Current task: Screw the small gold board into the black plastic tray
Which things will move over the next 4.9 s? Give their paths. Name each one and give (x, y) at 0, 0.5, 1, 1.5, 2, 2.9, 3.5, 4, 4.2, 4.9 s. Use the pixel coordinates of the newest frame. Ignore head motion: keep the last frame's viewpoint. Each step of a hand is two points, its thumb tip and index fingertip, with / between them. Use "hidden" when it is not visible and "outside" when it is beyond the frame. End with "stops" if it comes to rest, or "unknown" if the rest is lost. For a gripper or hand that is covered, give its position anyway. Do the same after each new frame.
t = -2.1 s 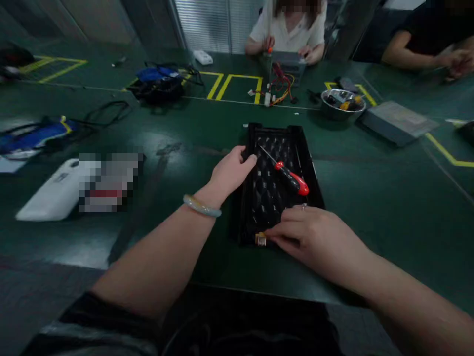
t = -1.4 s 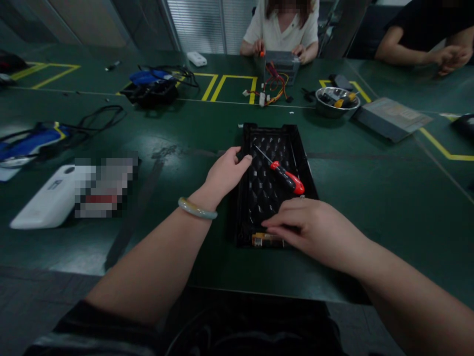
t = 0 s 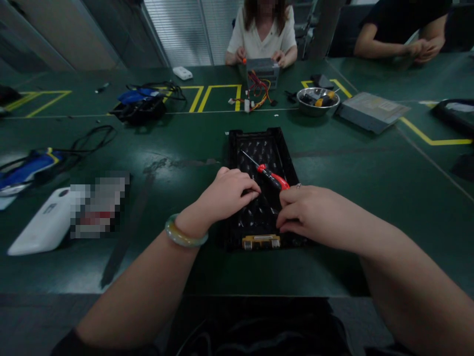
tiny black screw: hidden hidden (272, 186) (271, 189) (264, 193) (245, 234) (246, 235) (246, 236) hidden hidden
left hand: (257, 194)/(258, 194) (270, 203)/(270, 191) (274, 194)/(272, 181) (271, 194)/(273, 187) (261, 198)/(263, 191) (240, 237)/(242, 235) (243, 238)/(244, 235) (241, 235)/(243, 236) (241, 232)/(243, 235) (246, 222)/(244, 228)
right hand: (284, 224)/(280, 230) (278, 181)/(280, 181) (275, 185)/(274, 188) (273, 189)/(278, 194) (266, 197)/(266, 194) (268, 203)/(265, 204) (270, 201)/(267, 202) (271, 200)/(266, 202) (270, 199)/(267, 201) (283, 195)/(292, 188)

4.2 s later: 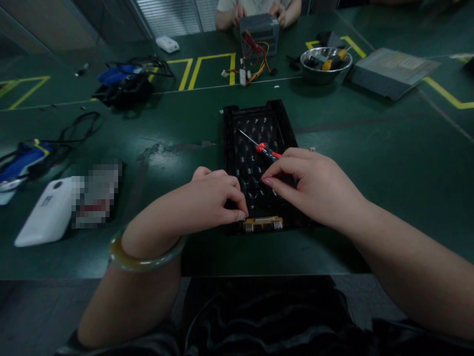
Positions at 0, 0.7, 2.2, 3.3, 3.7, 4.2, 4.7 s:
red and black screwdriver: (269, 152) (276, 160) (334, 122) (304, 141) (289, 151) (255, 148) (255, 150)
left hand: (242, 215)/(244, 218) (246, 205)/(245, 211) (247, 202)/(244, 210) (241, 206)/(235, 216) stops
right hand: (272, 179)/(268, 181) (286, 175)/(296, 166) (299, 147)/(323, 101) unknown

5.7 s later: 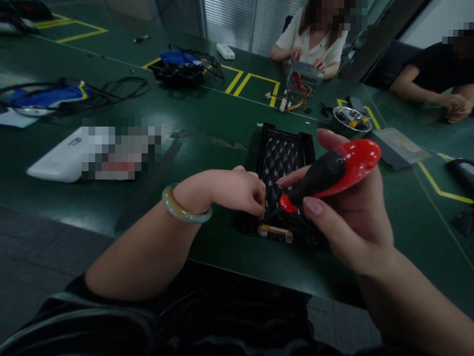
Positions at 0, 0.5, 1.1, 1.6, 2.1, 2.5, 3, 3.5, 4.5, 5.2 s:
red and black screwdriver: (330, 174) (334, 176) (331, 174) (334, 175) (421, 150) (351, 155) (339, 155) (336, 159) (345, 150) (346, 149)
left hand: (266, 213)/(257, 217) (265, 213)/(259, 217) (266, 213)/(254, 217) (266, 214)/(257, 218) (264, 213)/(258, 218) (267, 209)/(265, 217) (278, 182)/(284, 179) (286, 187)/(282, 183) (300, 191)/(292, 187) (296, 227)/(293, 228)
right hand: (299, 212)/(322, 139) (304, 209)/(312, 143) (301, 206)/(309, 146) (301, 208)/(306, 148) (340, 178)/(381, 134) (324, 162)/(337, 152) (321, 171)/(328, 158) (325, 175)/(331, 161) (325, 171)/(332, 146) (327, 168)/(333, 140)

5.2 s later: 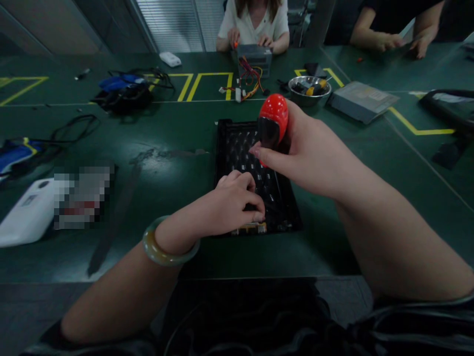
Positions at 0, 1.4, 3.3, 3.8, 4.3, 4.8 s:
red and black screwdriver: (272, 124) (273, 122) (261, 141) (266, 140) (324, 81) (286, 123)
left hand: (264, 216)/(263, 217) (265, 213)/(265, 214) (259, 212)/(261, 214) (258, 212)/(262, 214) (261, 204)/(267, 207) (262, 207)/(268, 207)
right hand: (259, 150)/(259, 118) (260, 148)/(262, 119) (247, 179)/(250, 150) (243, 178)/(255, 148) (283, 115)/(303, 92) (269, 139)/(277, 128)

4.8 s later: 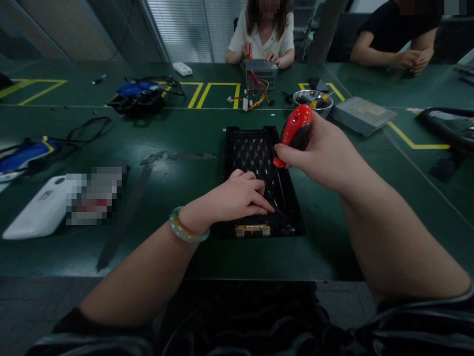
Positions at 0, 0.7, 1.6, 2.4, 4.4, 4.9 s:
red and black screwdriver: (293, 134) (292, 137) (291, 136) (290, 135) (304, 160) (306, 160)
left hand: (267, 211)/(273, 211) (265, 193)/(264, 191) (272, 212)/(281, 213) (276, 223)/(281, 224) (279, 231)/(277, 229) (279, 230)/(275, 227)
right hand: (277, 148)/(285, 139) (275, 153)/(282, 139) (273, 156)/(279, 140) (274, 155)/(279, 138) (282, 190)/(285, 180) (283, 193)/(286, 182)

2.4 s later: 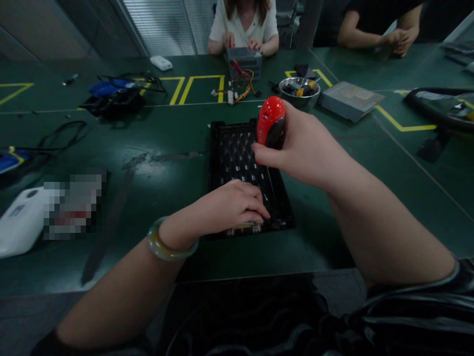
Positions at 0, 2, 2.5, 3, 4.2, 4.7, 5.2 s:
red and black screwdriver: (270, 125) (277, 150) (280, 150) (274, 155) (271, 150) (271, 150) (268, 146)
right hand: (255, 147)/(259, 129) (259, 185)/(258, 175) (259, 189)/(259, 177) (250, 200)/(255, 174) (247, 199)/(246, 165) (238, 195)/(254, 159) (248, 187)/(255, 165)

